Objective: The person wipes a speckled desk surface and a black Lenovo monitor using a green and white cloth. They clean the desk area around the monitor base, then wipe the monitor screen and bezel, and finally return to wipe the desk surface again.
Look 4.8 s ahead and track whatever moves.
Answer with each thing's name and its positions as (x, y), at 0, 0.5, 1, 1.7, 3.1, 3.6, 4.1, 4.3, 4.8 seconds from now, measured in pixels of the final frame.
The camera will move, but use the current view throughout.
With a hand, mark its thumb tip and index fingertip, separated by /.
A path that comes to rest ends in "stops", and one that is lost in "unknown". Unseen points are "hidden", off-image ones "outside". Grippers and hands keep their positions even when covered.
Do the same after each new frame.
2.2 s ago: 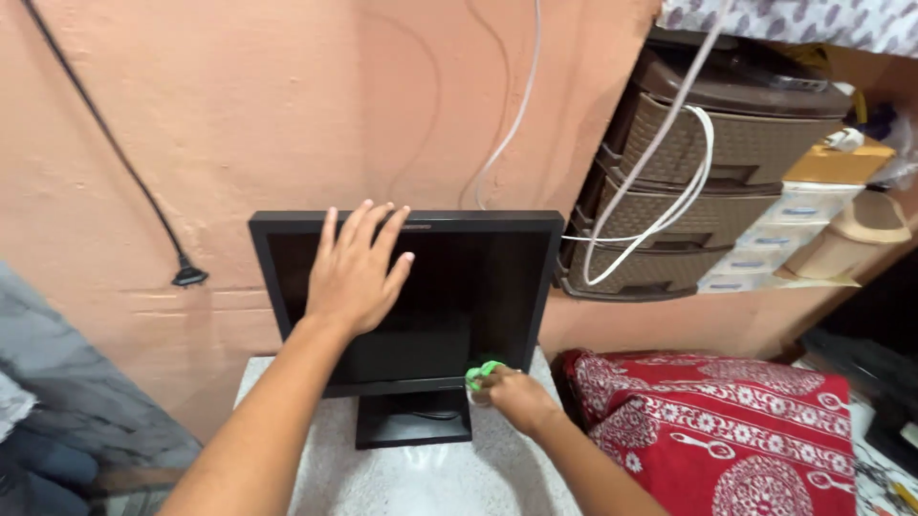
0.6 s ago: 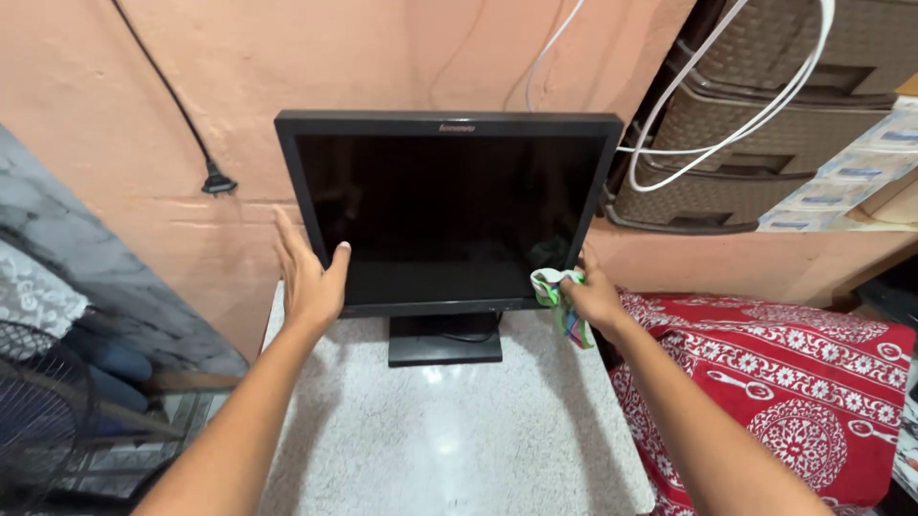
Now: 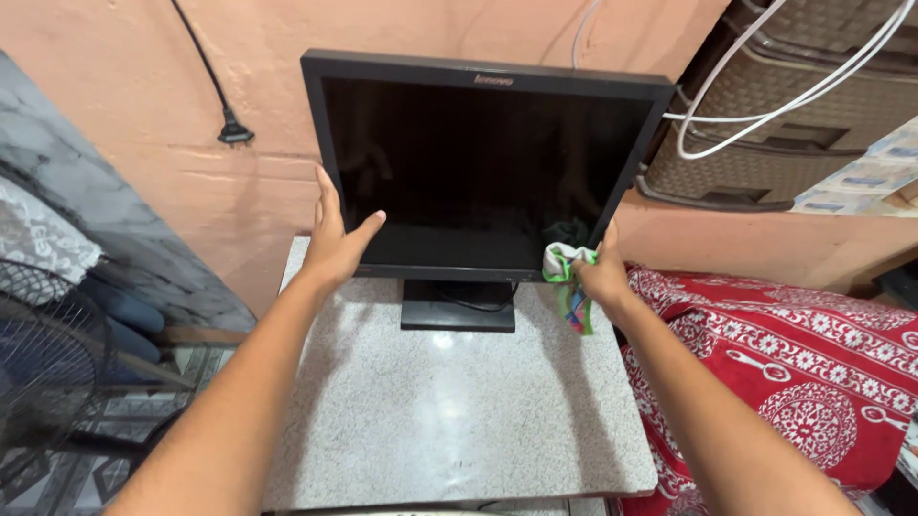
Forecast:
green and white cloth: (568, 277) (596, 367) (599, 374) (608, 380) (605, 388) (558, 344) (517, 231) (410, 253) (529, 269)
left hand: (382, 215)/(314, 164) (297, 386)/(262, 347) (306, 395)/(249, 375) (311, 389)/(254, 367) (312, 397)/(257, 374) (351, 302)/(314, 263) (368, 237)/(330, 179) (363, 244)/(332, 184) (369, 269)/(350, 220)
right hand: (574, 262)/(599, 209) (594, 401)/(606, 362) (590, 404)/(608, 362) (597, 411)/(616, 372) (593, 421)/(612, 380) (549, 354)/(564, 331) (498, 246)/(528, 227) (403, 266)/(395, 243) (541, 274)/(541, 259)

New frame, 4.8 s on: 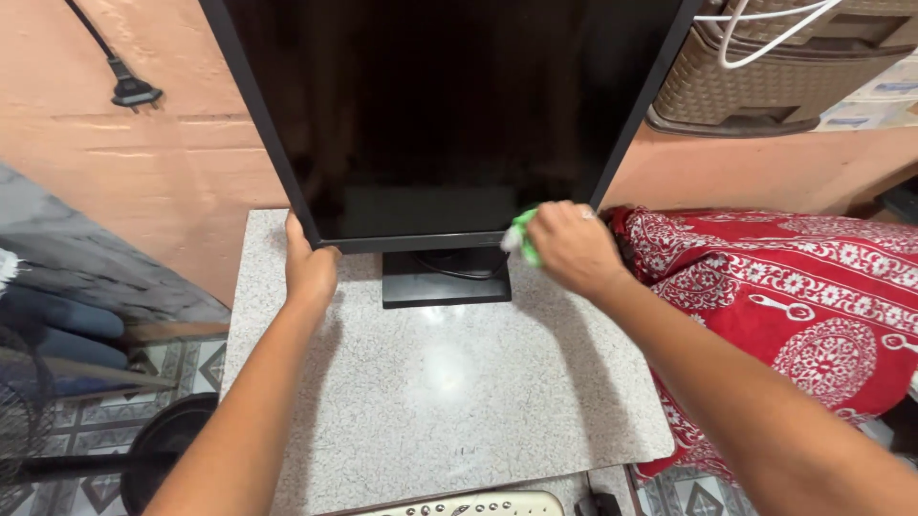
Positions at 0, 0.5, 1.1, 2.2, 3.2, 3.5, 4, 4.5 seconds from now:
green and white cloth: (522, 236) (466, 257) (520, 231) outside outside (637, 24) (769, 75) (739, 23)
looped white cable: (786, 29) (786, 29) (786, 29) (786, 29) (786, 29) (786, 29) (792, 27) (811, 9)
left hand: (334, 254)/(304, 197) (339, 256)/(306, 210) (332, 231)/(304, 196) (277, 93)/outside (266, 94)/outside (321, 87)/outside (622, 77)/outside outside
right hand: (537, 241)/(536, 223) (453, 279)/(471, 247) (529, 243)/(527, 219) (550, 30)/outside (641, 17)/outside (659, 66)/(638, 9) (782, 55)/outside (747, 14)/outside

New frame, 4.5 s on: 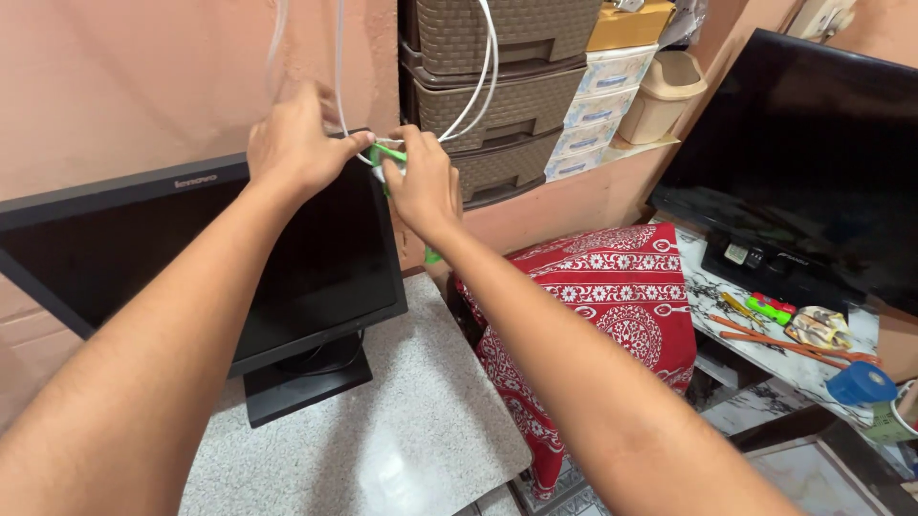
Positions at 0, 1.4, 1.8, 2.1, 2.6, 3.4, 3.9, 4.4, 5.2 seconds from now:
green and white cloth: (386, 161) (294, 155) (174, 186) (310, 181) (147, 191) (191, 207) (18, 304) (332, 240) (286, 265)
left hand: (365, 141)/(327, 106) (219, 223)/(216, 163) (152, 233)/(146, 175) (139, 244)/(143, 173) (125, 254)/(137, 177) (18, 333)/outside (46, 338)/(42, 302) (86, 334)/(7, 308) (84, 338)/(3, 323)
right hand: (386, 156)/(396, 134) (301, 176)/(294, 141) (204, 212)/(178, 179) (323, 182)/(311, 143) (175, 206)/(145, 184) (219, 230)/(196, 203) (60, 317)/(21, 298) (346, 247)/(338, 216) (315, 275)/(288, 248)

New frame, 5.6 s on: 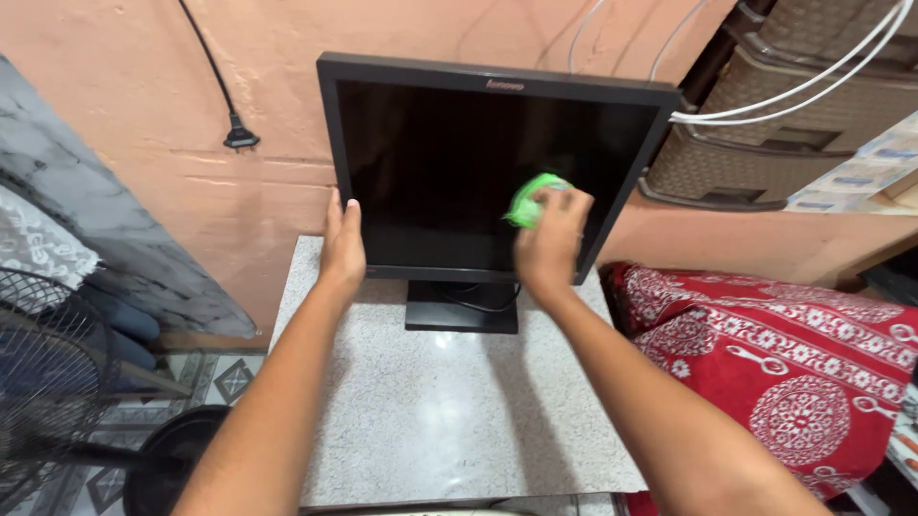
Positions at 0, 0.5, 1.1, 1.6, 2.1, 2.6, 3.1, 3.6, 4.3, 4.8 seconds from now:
green and white cloth: (535, 199) (434, 260) (534, 283) (575, 287) (398, 271) (525, 300) (613, 193) (571, 260) (398, 45) (361, 163)
left hand: (354, 204)/(334, 187) (351, 225)/(334, 211) (375, 249)/(327, 221) (364, 253)/(333, 227) (349, 255)/(343, 243) (363, 249)/(344, 242) (378, 195)/(326, 169) (391, 243)/(325, 192) (329, 166)/(337, 159) (244, 156)/(277, 150)
right hand: (537, 223)/(538, 196) (456, 276)/(437, 256) (532, 305)/(531, 280) (593, 312)/(575, 287) (423, 290)/(397, 260) (541, 316)/(519, 287) (617, 205)/(647, 170) (565, 297)/(592, 240) (424, 68)/(393, 21) (374, 201)/(327, 173)

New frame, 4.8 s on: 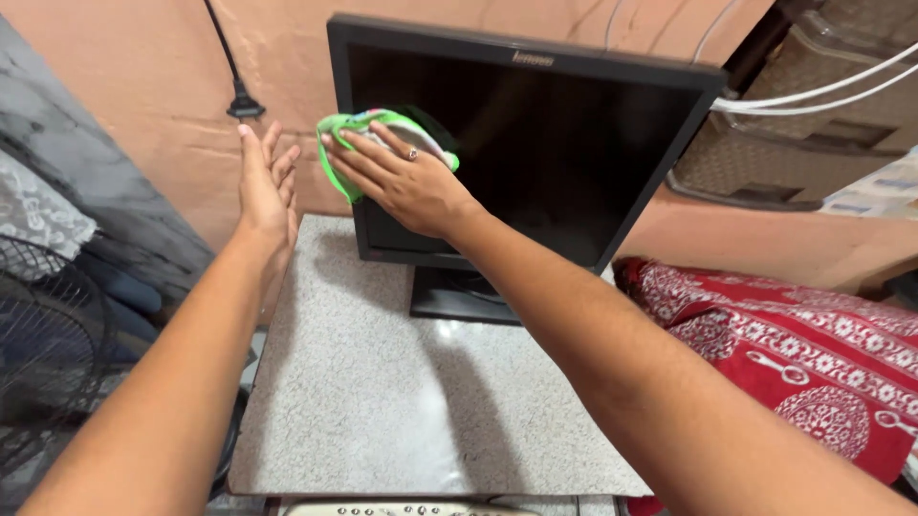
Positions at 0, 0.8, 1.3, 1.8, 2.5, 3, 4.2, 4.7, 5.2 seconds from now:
green and white cloth: (366, 145) (574, 287) (569, 195) (440, 50) (651, 90) (732, 116) (662, 172) (671, 147) (631, 221)
left hand: (241, 133)/(278, 127) (331, 197)/(338, 196) (376, 14)/outside (408, 98)/(385, 28) (415, 122)/(398, 28) (575, 150)/(624, 61) (585, 168)/(650, 68) (576, 174)/(643, 72) (458, 246)/(481, 176)
right hand: (378, 186)/(329, 154) (592, 309)/(569, 290) (590, 217)/(583, 181) (461, 91)/(452, 33) (666, 133)/(670, 81) (737, 141)/(777, 99) (651, 190)/(662, 176) (667, 165)/(693, 134) (622, 235)/(632, 222)

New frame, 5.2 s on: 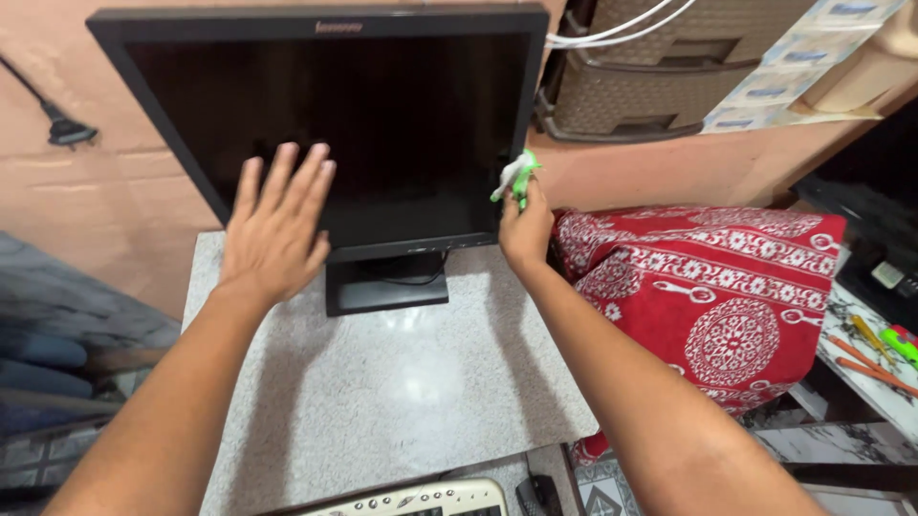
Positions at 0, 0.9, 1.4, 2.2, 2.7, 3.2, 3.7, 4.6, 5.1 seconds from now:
green and white cloth: (516, 178) (333, 273) (470, 146) (490, 160) (143, 14) (266, 249) (506, 191) (433, 267) (442, 278)
left hand: (326, 238)/(328, 161) (213, 282)/(151, 226) (167, 239)/(137, 192) (203, 212)/(175, 161) (85, 149)/(117, 154) (127, 218)/(149, 225) (256, 263)/(192, 261) (286, 286)/(240, 272) (340, 325)/(314, 297)
right hand: (510, 193)/(519, 178) (332, 271)/(343, 264) (463, 150)/(500, 127) (479, 186)/(507, 155) (192, 54)/outside (284, 276)/(253, 267) (522, 208)/(514, 186) (427, 268)/(424, 261) (433, 300)/(444, 271)

